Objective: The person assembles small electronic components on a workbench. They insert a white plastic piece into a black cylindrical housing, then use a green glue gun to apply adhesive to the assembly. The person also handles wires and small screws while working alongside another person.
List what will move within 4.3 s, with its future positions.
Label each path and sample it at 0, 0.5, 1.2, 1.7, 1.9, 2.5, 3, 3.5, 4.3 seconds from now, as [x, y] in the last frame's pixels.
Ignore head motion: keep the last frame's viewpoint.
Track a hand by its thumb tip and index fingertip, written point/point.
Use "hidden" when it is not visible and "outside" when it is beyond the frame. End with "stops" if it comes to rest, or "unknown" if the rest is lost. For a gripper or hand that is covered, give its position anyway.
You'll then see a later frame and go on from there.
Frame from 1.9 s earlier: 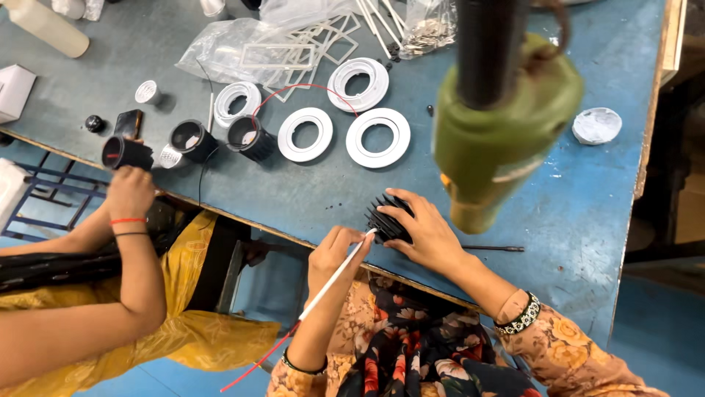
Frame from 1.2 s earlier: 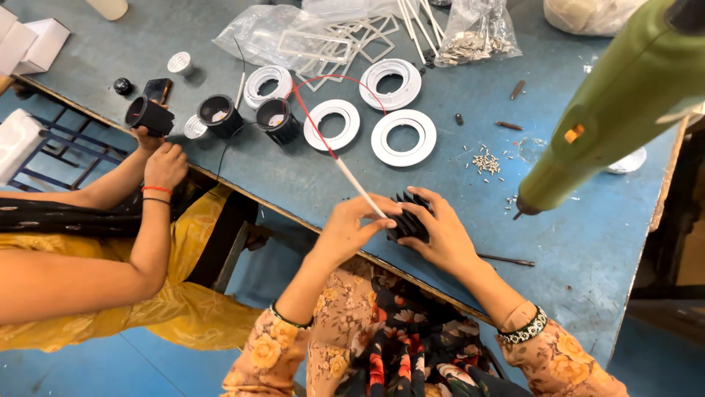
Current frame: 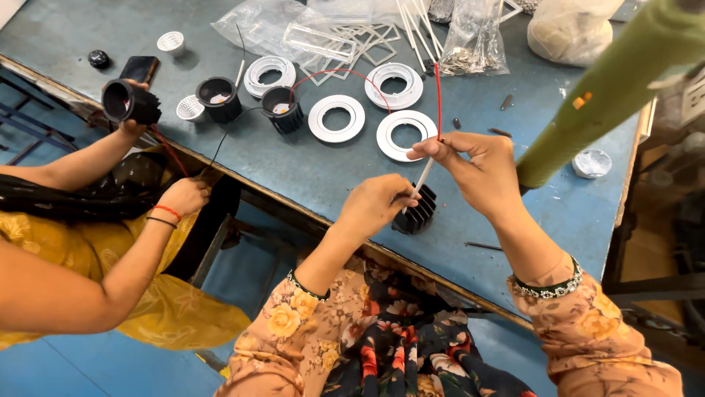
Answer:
black finned cylindrical housing: [414, 211] [414, 211] [414, 211] [407, 212] [410, 209] [407, 206] [431, 191] [401, 211] [376, 216]
white-sleeved red wire: [424, 176] [420, 176] [418, 164] [423, 143] [415, 156] [430, 168] [394, 177] [355, 185] [328, 207]
left hand: [415, 202]/[414, 195] [421, 203]/[403, 193] [404, 199]/[406, 191] [407, 200]/[403, 189] [413, 207]/[405, 195] [414, 199]/[411, 178] [327, 216]/[329, 205] [406, 249]/[392, 205] [392, 257]/[366, 207]
right hand: [425, 142]/[418, 145] [420, 145]/[414, 148] [448, 165]/[465, 132] [392, 227]/[416, 192] [396, 222]/[423, 186] [399, 222]/[408, 186] [481, 158]/[441, 131] [437, 187]/[406, 189] [407, 192]/[380, 197]

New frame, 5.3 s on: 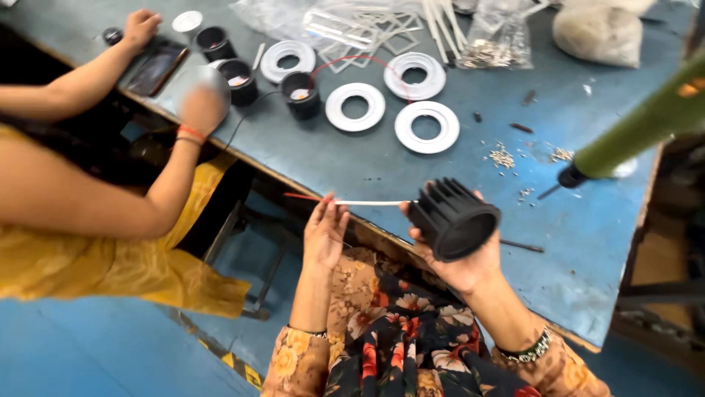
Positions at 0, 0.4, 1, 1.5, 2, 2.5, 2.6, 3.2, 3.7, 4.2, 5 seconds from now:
black finned cylindrical housing: [454, 221] [449, 222] [440, 220] [427, 220] [427, 220] [423, 220] [422, 220] [430, 213] [439, 214] [422, 215] [429, 219]
white-sleeved red wire: [367, 203] [364, 205] [385, 203] [371, 200] [357, 196] [352, 200] [356, 201] [377, 208] [377, 196] [369, 197] [430, 167]
left hand: [330, 205]/[332, 194] [325, 206]/[325, 198] [334, 208]/[314, 191] [410, 213]/[411, 185] [406, 217]/[407, 191] [405, 206]/[403, 192] [405, 205]/[400, 192] [411, 215]/[399, 187] [367, 221]/[364, 209] [439, 253]/[411, 208] [392, 240]/[392, 230]
right hand: [478, 193]/[431, 187] [472, 193]/[426, 188] [469, 195]/[434, 189] [462, 198]/[427, 194] [462, 195]/[427, 189] [462, 196]/[423, 196] [460, 197]/[423, 195] [457, 186]/[419, 186] [463, 185]/[424, 184] [454, 191]/[418, 196] [424, 235]/[421, 202]

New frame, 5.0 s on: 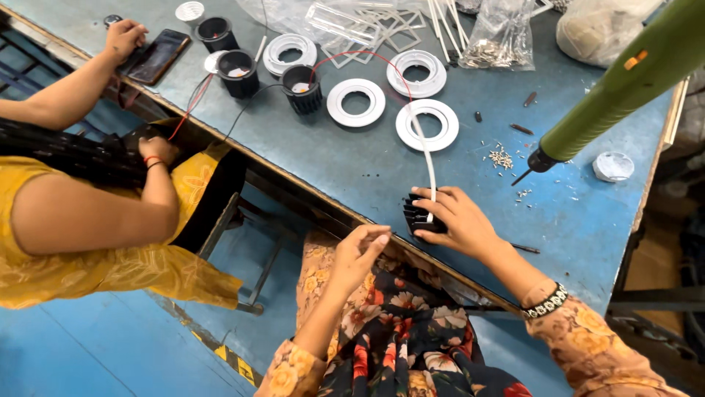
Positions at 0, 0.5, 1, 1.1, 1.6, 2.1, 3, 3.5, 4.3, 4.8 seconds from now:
white-sleeved red wire: [427, 163] [433, 167] [458, 180] [463, 167] [439, 175] [440, 169] [439, 181] [439, 178] [428, 188] [426, 182]
left hand: [387, 235]/[388, 225] [439, 223]/[432, 205] [436, 216]/[431, 209] [437, 215]/[433, 207] [438, 218]/[422, 180] [439, 225]/[443, 208] [436, 230]/[441, 203] [437, 228]/[442, 200] [431, 233]/[436, 211] [428, 218]/[435, 207]
right hand: [419, 232]/[417, 198] [423, 236]/[437, 182] [420, 234]/[443, 181] [419, 236]/[441, 182] [421, 240]/[430, 197] [428, 238]/[432, 197] [474, 79]/[463, 59] [463, 65]/[463, 65] [453, 232]/[445, 224] [444, 227]/[438, 216]

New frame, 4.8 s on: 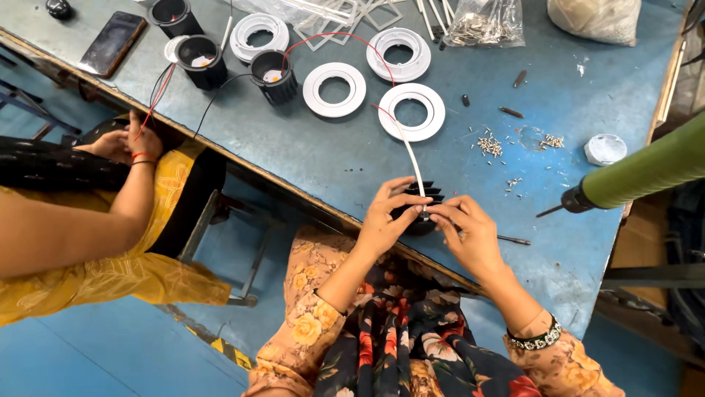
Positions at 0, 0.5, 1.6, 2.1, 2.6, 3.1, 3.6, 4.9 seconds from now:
black finned cylindrical housing: [419, 208] [424, 209] [433, 205] [432, 205] stops
white-sleeved red wire: [416, 171] [423, 160] [434, 164] stops
small silver screw: hidden hidden hidden hidden [478, 146] hidden hidden [436, 215]
left hand: [419, 209]/[426, 199] [421, 217]/[429, 204] [430, 221]/[425, 211] stops
right hand: [435, 218]/[429, 208] [439, 218]/[436, 209] [506, 172]/[507, 165] [488, 154]/[493, 154] [487, 151]/[481, 144] [475, 149]/[477, 145] [473, 154]/[477, 150] [437, 215]/[445, 203]

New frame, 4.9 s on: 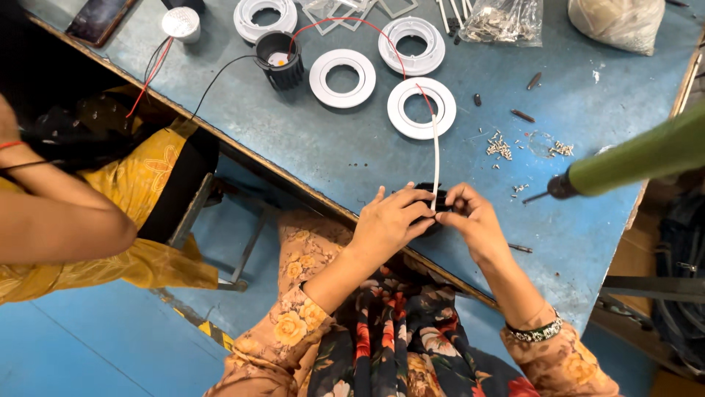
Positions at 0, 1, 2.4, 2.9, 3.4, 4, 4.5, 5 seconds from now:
green electric screwdriver: [644, 158] [609, 218] [572, 188] [550, 174] [578, 184] outside outside outside
left hand: [430, 222]/[426, 212] [429, 223]/[425, 211] [431, 222]/[427, 212] [432, 222]/[429, 211] [432, 220]/[428, 208] [494, 157]/[492, 151] [491, 143]/[493, 142] [507, 126]/[509, 121]
right hand: [436, 216]/[445, 204] outside/[631, 158] [701, 206]/[578, 134] [673, 187]/[550, 127] [704, 199]/[581, 121] outside outside outside/[704, 195]

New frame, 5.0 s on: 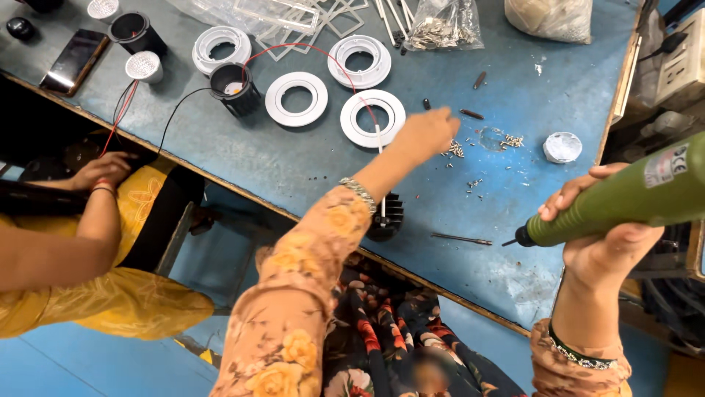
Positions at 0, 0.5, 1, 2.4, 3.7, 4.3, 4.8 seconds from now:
green electric screwdriver: [622, 198] [564, 201] [542, 197] [433, 177] [373, 162] [474, 154] [469, 151]
left hand: [448, 136]/[450, 130] [373, 226]/[375, 221] [361, 238]/[363, 222] [358, 233]/[355, 224] [367, 242]/[358, 219] [378, 248]/[377, 219] [376, 243]/[379, 219]
right hand: [636, 241]/[599, 187] [570, 244]/[540, 186] [569, 244]/[513, 189] [480, 209]/[403, 165] [384, 213]/[347, 167] [511, 211]/[435, 151] [518, 196]/[443, 151]

